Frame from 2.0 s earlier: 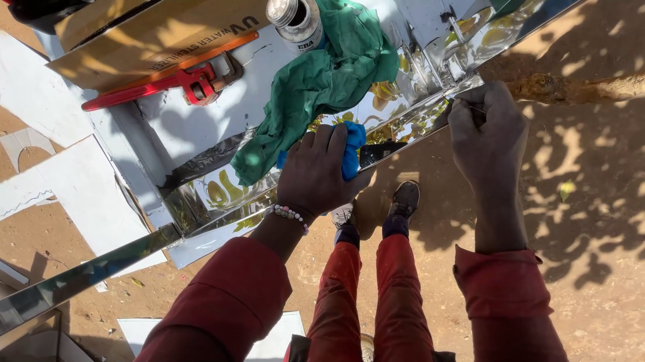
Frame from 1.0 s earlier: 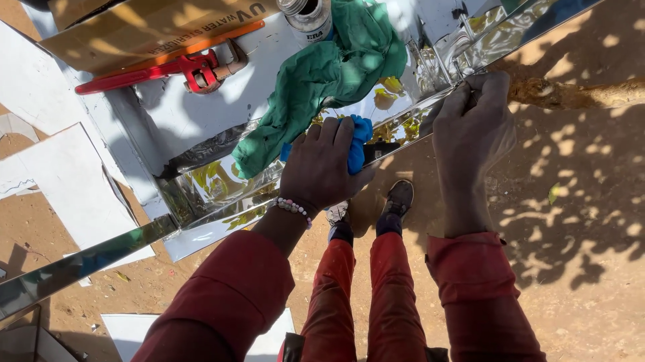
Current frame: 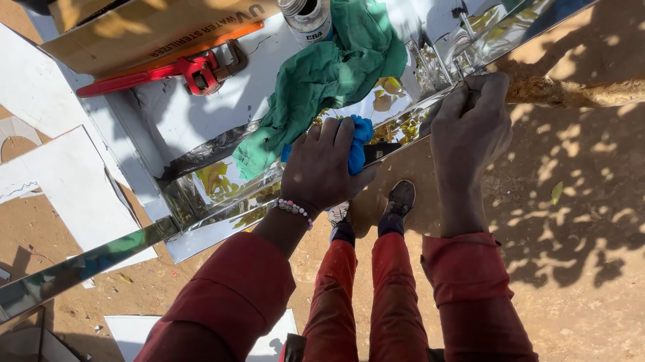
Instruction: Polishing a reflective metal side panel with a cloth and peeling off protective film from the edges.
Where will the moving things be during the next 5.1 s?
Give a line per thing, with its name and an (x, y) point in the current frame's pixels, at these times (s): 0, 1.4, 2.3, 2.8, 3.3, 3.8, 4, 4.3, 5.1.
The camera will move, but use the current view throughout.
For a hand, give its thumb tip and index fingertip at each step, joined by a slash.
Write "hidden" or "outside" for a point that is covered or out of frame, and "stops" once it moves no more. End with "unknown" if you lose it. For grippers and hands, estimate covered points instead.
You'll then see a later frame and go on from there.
blue cloth: (353, 141) (429, 132) (443, 118) (435, 129) (433, 129) (433, 107) (434, 125) (432, 130) (405, 118)
left hand: (383, 169)/(352, 127) (463, 87)/(457, 72) (444, 76)/(431, 59) (454, 96)/(451, 82) (454, 95)/(454, 82) (442, 70)/(435, 58) (447, 83)/(442, 73) (446, 84)/(442, 73) (458, 133)/(429, 96)
right hand: (469, 91)/(469, 89) (513, 62)/(511, 58) (508, 63)/(509, 59) (512, 64)/(507, 62) (510, 69)/(505, 68) (511, 70)/(507, 65) (508, 68)/(504, 67) (509, 68)/(505, 66) (509, 66)/(506, 62)

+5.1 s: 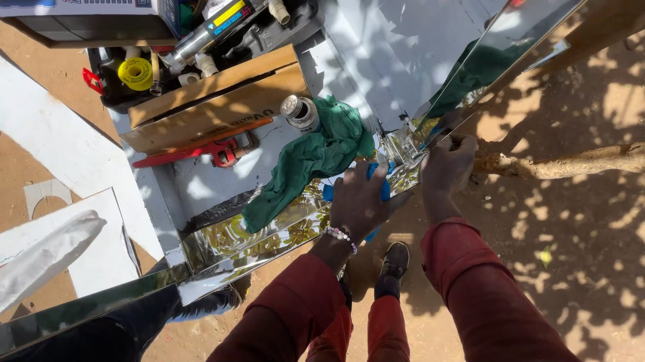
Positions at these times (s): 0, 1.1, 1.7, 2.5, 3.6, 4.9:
blue cloth: (369, 181) (389, 190) (388, 182) (387, 187) (390, 182) (383, 179)
left hand: (409, 192)/(385, 165) (401, 157)/(401, 143) (409, 163)/(410, 151) (406, 161)/(405, 156) (410, 163)/(413, 157) (403, 146)/(400, 138)

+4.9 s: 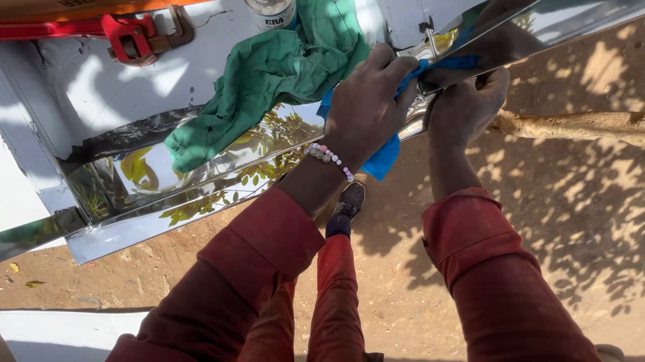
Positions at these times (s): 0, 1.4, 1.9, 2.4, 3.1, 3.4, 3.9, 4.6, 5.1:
blue cloth: (378, 126) (303, 139) (301, 139) (303, 141) (305, 139) (303, 140) (302, 138) (305, 136) (380, 130)
thin metal pin: hidden hidden (450, 118) (446, 117) (444, 113) (445, 113) (441, 115) (412, 62) (412, 54)
left hand: (416, 83)/(414, 71) (344, 170)/(323, 125) (348, 175)/(323, 126) (350, 173)/(324, 126) (352, 172)/(326, 122) (349, 171)/(324, 123) (353, 171)/(325, 123) (361, 164)/(330, 123) (414, 98)/(421, 82)
right hand: (464, 78)/(469, 71) (477, 83)/(477, 82) (442, 122)/(443, 117) (439, 119)/(440, 118) (437, 116)/(437, 116) (441, 116)/(439, 117) (435, 115)/(434, 116) (419, 78)/(416, 78) (414, 65)/(421, 65)

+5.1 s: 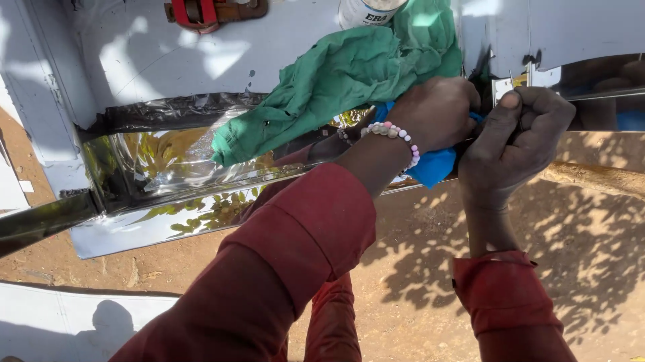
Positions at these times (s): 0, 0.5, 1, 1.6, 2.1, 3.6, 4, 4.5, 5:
blue cloth: (425, 151) (394, 122) (391, 131) (224, 171) (344, 142) (351, 144) (394, 147) (400, 141) (212, 195)
green cloth: (338, 78) (337, 71) (338, 76) (356, 76) (377, 67) (382, 76) stops
thin metal pin: (512, 85) (509, 90) (503, 89) (504, 76) (494, 74) (494, 84) (503, 81) (494, 88) (485, 90)
left hand: (473, 126)/(479, 111) (458, 80)/(455, 80) (448, 86)/(459, 74) (262, 173)/(246, 169) (410, 152)/(379, 151) (419, 182)/(389, 153) (397, 191)/(430, 171) (416, 181)/(434, 152) (265, 197)/(243, 189)
right hand: (516, 99)/(515, 99) (513, 101)/(512, 102) (513, 101)/(508, 101) (513, 93)/(509, 91) (503, 95)/(499, 94) (505, 99)/(499, 97) (506, 96)/(502, 96) (506, 98)/(501, 100) (499, 102)/(490, 104)

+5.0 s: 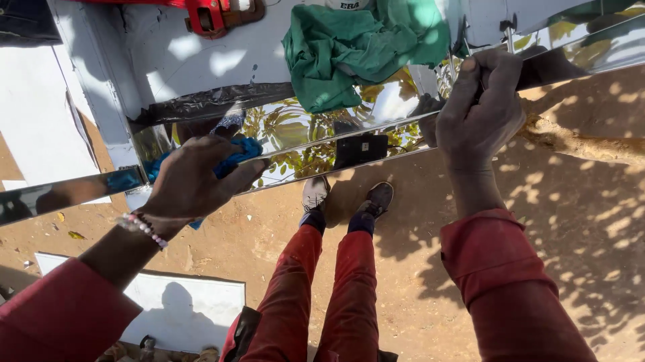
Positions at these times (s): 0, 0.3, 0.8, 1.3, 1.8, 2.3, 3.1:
blue cloth: (222, 161) (382, 115) (220, 172) (288, 130) (362, 103) (189, 161) (240, 139)
green cloth: (361, 50) (376, 40) (369, 56) (369, 56) (379, 51) (388, 30) (388, 30)
left hand: (265, 163)/(250, 159) (428, 128)/(384, 130) (283, 138)/(271, 166) (327, 138)/(310, 144) (436, 112)/(415, 114) (237, 157)/(213, 173) (304, 178)/(280, 138)

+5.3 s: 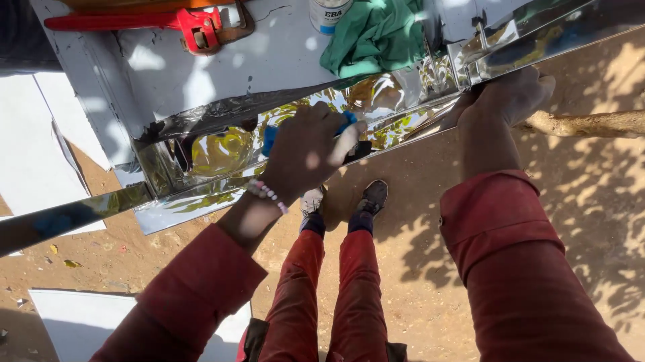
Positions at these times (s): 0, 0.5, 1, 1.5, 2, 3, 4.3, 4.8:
blue cloth: (302, 133) (235, 159) (303, 132) (235, 162) (436, 55) (410, 75) (424, 88) (420, 84)
left hand: (361, 129)/(344, 132) (283, 153)/(272, 168) (353, 135)/(338, 133) (291, 157)/(263, 170) (475, 61)/(481, 44) (426, 96)/(442, 74) (439, 83)/(459, 56) (439, 89)/(459, 59)
right hand: (511, 82)/(506, 94) (520, 84)/(517, 80) (544, 71)/(527, 38) (516, 80)/(520, 69) (545, 70)/(543, 53) (526, 72)/(522, 56) (539, 69)/(518, 29) (542, 65)/(516, 29)

